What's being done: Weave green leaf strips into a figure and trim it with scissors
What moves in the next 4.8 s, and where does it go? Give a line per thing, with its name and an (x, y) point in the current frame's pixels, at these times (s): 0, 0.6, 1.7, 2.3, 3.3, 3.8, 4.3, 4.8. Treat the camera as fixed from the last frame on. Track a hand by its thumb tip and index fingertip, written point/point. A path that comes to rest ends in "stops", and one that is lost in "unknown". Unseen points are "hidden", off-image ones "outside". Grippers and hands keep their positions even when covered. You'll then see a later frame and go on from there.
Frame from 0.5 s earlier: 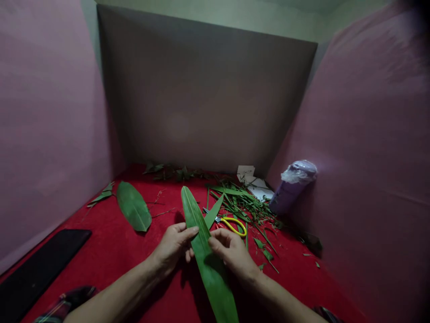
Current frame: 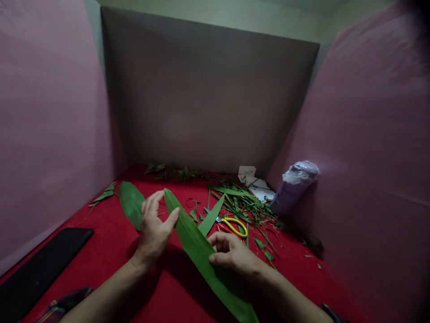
long broad green leaf: (204, 255) (209, 243) (169, 226) (169, 207) stops
narrow pointed green leaf: (212, 217) (212, 217) (199, 227) (182, 239) (203, 232) (202, 232) (194, 239) (203, 247)
right hand: (210, 261)/(209, 248) (233, 231)/(224, 227) (222, 247)/(204, 232) (206, 244)/(195, 237) (209, 232)/(210, 238) (211, 231)/(213, 239) (205, 245)/(207, 253) (219, 238)/(221, 246)

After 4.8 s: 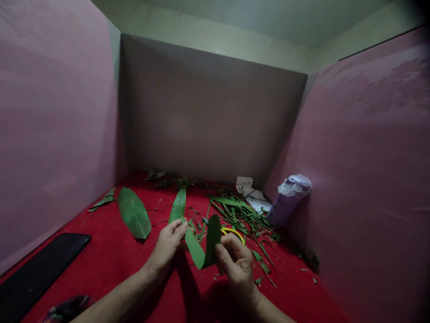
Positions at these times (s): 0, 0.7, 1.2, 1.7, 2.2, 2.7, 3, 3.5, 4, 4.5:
narrow pointed green leaf: (204, 254) (197, 243) (189, 243) (190, 244) (188, 243) (192, 237) (207, 242) (215, 253) (212, 250) (212, 227)
slim green leaf strip: (229, 202) (229, 202) (229, 202) (229, 202) (221, 202) (230, 193) (222, 231) (217, 218) (227, 220) (221, 223)
left hand: (190, 221)/(190, 222) (199, 244)/(200, 249) (192, 233)/(191, 236) (192, 231)/(190, 233) (191, 231)/(188, 233) (191, 224)/(188, 233) (204, 216)/(200, 227) (215, 238)/(212, 246) (214, 235)/(208, 246) (219, 242)/(214, 258)
right hand: (218, 246)/(220, 255) (218, 206)/(213, 208) (223, 202)/(226, 201) (230, 195)/(231, 194) (227, 196)/(229, 196) (234, 191)/(236, 194) (222, 223)/(226, 227) (216, 238)/(221, 245) (226, 240)/(228, 249) (218, 257)/(219, 263)

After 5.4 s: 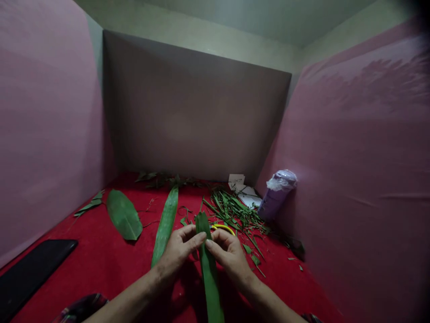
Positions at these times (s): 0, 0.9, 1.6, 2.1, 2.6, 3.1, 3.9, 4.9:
narrow pointed green leaf: (210, 269) (209, 272) (209, 271) (209, 271) (204, 271) (203, 270) (212, 263) (246, 227)
slim green leaf strip: (208, 251) (208, 258) (208, 259) (208, 259) (211, 272) (213, 281) (210, 260) (241, 230)
left hand: (205, 234)/(205, 238) (201, 231)/(198, 244) (202, 232)/(198, 246) (204, 234)/(200, 245) (198, 228)/(194, 237) (195, 227)/(192, 235) (197, 228)/(192, 237) (194, 223)/(194, 226)
right hand: (208, 240)/(211, 248) (206, 242)/(210, 251) (206, 241)/(211, 251) (206, 241)/(211, 250) (211, 240)/(208, 232) (208, 253)/(197, 248) (206, 254)/(199, 246) (254, 204)/(254, 195)

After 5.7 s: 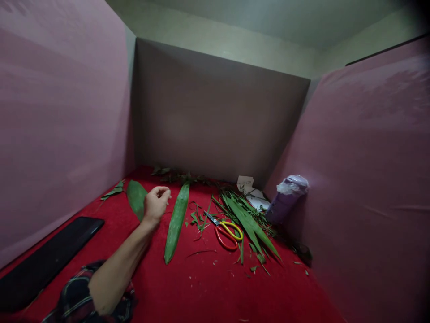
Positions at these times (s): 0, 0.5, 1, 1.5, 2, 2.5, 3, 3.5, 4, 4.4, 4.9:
long broad green leaf: (177, 221) (177, 221) (179, 221) (179, 220) (206, 233) (217, 248) (208, 266) (211, 271) (222, 246) (217, 233) (230, 222)
thin pale stick: hidden hidden hidden hidden hidden (217, 222) (208, 236) (210, 231) (229, 213) (217, 221) hidden
left hand: (170, 190)/(169, 190) (177, 206)/(177, 203) (178, 211)/(177, 204) (179, 208)/(180, 199) (202, 224)/(200, 220) (211, 240)/(209, 232) (205, 219)/(205, 223) (203, 214)/(204, 219) (220, 249)/(218, 253) (215, 235)/(216, 237) (217, 242)/(212, 243)

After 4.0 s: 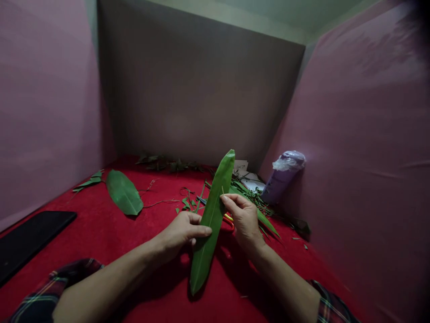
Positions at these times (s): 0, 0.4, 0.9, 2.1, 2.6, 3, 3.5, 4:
long broad green leaf: (212, 221) (206, 204) (222, 192) (229, 207) (232, 200) stops
thin pale stick: (222, 191) (209, 201) hidden (202, 215) (206, 212) hidden hidden hidden
left hand: (213, 231)/(212, 236) (208, 217)/(209, 219) (210, 224)/(205, 226) (203, 215)/(208, 215) (201, 218)/(210, 209) (203, 215)/(211, 206) (202, 213)/(209, 203) (198, 213)/(210, 204)
right hand: (225, 197)/(223, 199) (212, 208)/(212, 213) (227, 196)/(225, 197) (208, 217)/(204, 219) stops

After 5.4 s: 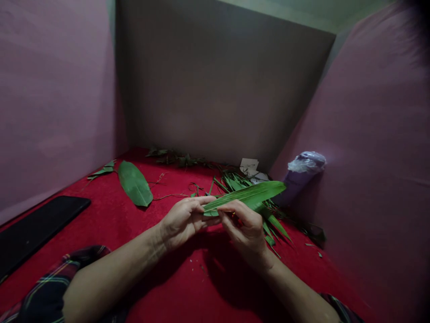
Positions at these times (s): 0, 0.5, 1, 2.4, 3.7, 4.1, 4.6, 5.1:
left hand: (207, 213)/(220, 200) (207, 213)/(220, 200) (208, 215)/(222, 201) (210, 217)/(222, 204) (211, 218)/(222, 205) (211, 219)/(221, 201) (220, 217)/(220, 199) (222, 216)/(223, 199)
right hand: (223, 214)/(218, 215) (223, 214)/(217, 215) (223, 215)/(219, 218) (220, 217)/(217, 222) (218, 218)/(213, 225) (218, 216)/(214, 220) (220, 215)/(218, 220) (221, 215)/(218, 219)

